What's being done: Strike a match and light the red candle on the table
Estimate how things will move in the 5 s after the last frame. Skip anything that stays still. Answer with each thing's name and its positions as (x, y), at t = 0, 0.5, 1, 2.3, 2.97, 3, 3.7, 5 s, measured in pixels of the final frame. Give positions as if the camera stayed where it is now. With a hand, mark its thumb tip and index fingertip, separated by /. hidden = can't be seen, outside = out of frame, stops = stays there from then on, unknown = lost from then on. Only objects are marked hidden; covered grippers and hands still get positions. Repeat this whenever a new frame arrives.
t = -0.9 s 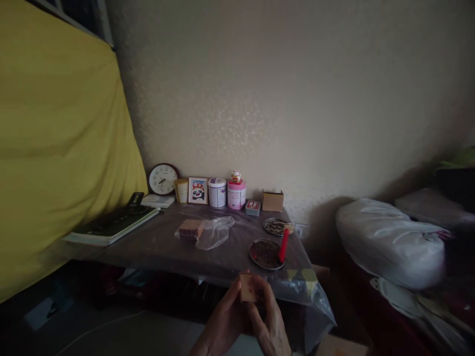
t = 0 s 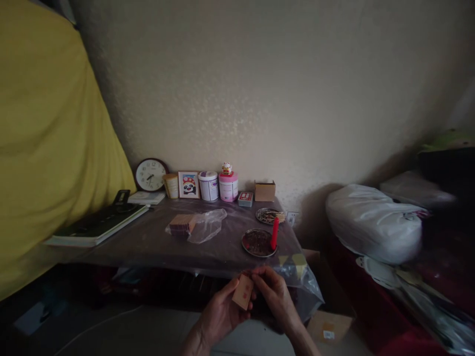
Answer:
small brown matchbox: (243, 292) (242, 293) (242, 299) (237, 292) (239, 283) (239, 283) (236, 275) (239, 277)
left hand: (238, 279)/(249, 279) (239, 280)/(251, 286) (239, 283)/(251, 289) (232, 280)/(245, 271) (231, 274)/(238, 264) (231, 274)/(237, 263) (228, 270)/(232, 260) (232, 271)/(235, 268)
right hand: (254, 274)/(252, 277) (253, 276)/(250, 279) (255, 286)/(251, 292) (263, 276)/(261, 280) (261, 277)/(260, 273) (261, 277)/(260, 273) (249, 287)/(248, 293) (251, 285)/(250, 288)

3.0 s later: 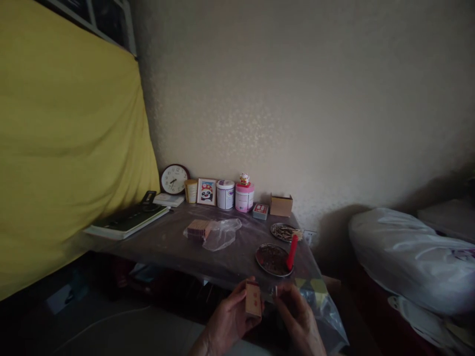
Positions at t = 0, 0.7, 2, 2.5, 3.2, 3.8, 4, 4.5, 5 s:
small brown matchbox: (253, 301) (251, 291) (253, 294) (256, 292) stops
left hand: (245, 290)/(252, 279) (242, 285)/(247, 275) (247, 286)/(250, 283) (249, 291)/(252, 280) (259, 297)/(255, 287) (259, 296)/(258, 288) (255, 295)/(257, 287) stops
right hand: (276, 299)/(275, 294) (264, 307)/(263, 314) (267, 305)/(264, 308) (269, 304)/(267, 305) (270, 303)/(267, 304) (269, 304)/(267, 304) (274, 300)/(274, 299) (280, 294)/(277, 287) (273, 301)/(268, 292)

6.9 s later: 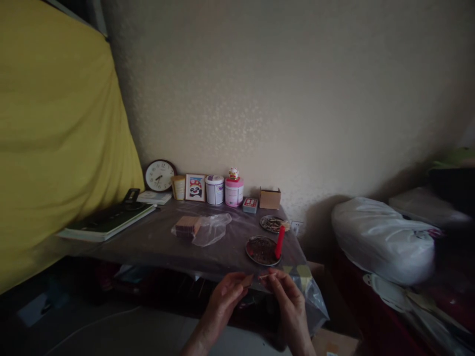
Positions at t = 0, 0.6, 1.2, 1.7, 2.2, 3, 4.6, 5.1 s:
small brown matchbox: (246, 282) (247, 282) (246, 280) (239, 277) (239, 277) (248, 279) (223, 289) (224, 294)
wooden matchstick: (263, 277) (259, 281) (257, 279) hidden hidden hidden (287, 272) (288, 260)
left hand: (241, 284)/(245, 276) (241, 284)/(245, 276) (241, 282)/(245, 275) (235, 277)/(240, 271) (235, 277)/(240, 271) (241, 275)/(246, 269) (214, 291)/(217, 285) (215, 293)/(218, 288)
right hand: (271, 278)/(269, 273) (263, 288)/(259, 283) (263, 287)/(258, 282) (255, 285)/(251, 277) (255, 286)/(250, 278) (264, 284)/(258, 277) (296, 276)/(291, 269) (295, 265)/(293, 265)

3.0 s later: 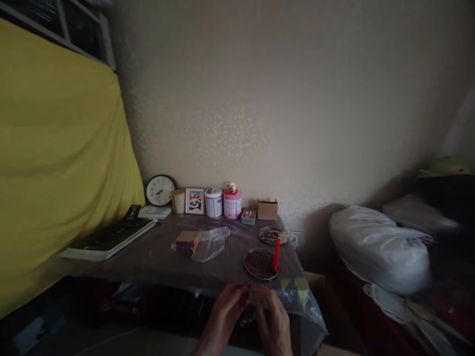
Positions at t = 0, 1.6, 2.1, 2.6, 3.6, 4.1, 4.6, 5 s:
small brown matchbox: (244, 294) (221, 305) (222, 310) (222, 310) (240, 286) (240, 279) stops
wooden matchstick: hidden (281, 285) (282, 274) (282, 266) (294, 233) (301, 240) (296, 243) (295, 243)
left hand: (238, 290)/(243, 284) (212, 307)/(215, 301) (214, 309)/(216, 305) (214, 310)/(218, 304) (231, 283)/(237, 279) (232, 277)/(237, 273) stops
right hand: (259, 299)/(254, 291) (289, 290)/(285, 282) (289, 278)/(287, 278) (291, 272)/(290, 275) (301, 239)/(301, 243) (308, 247)/(309, 248) (302, 249)/(305, 248) (301, 250)/(304, 249)

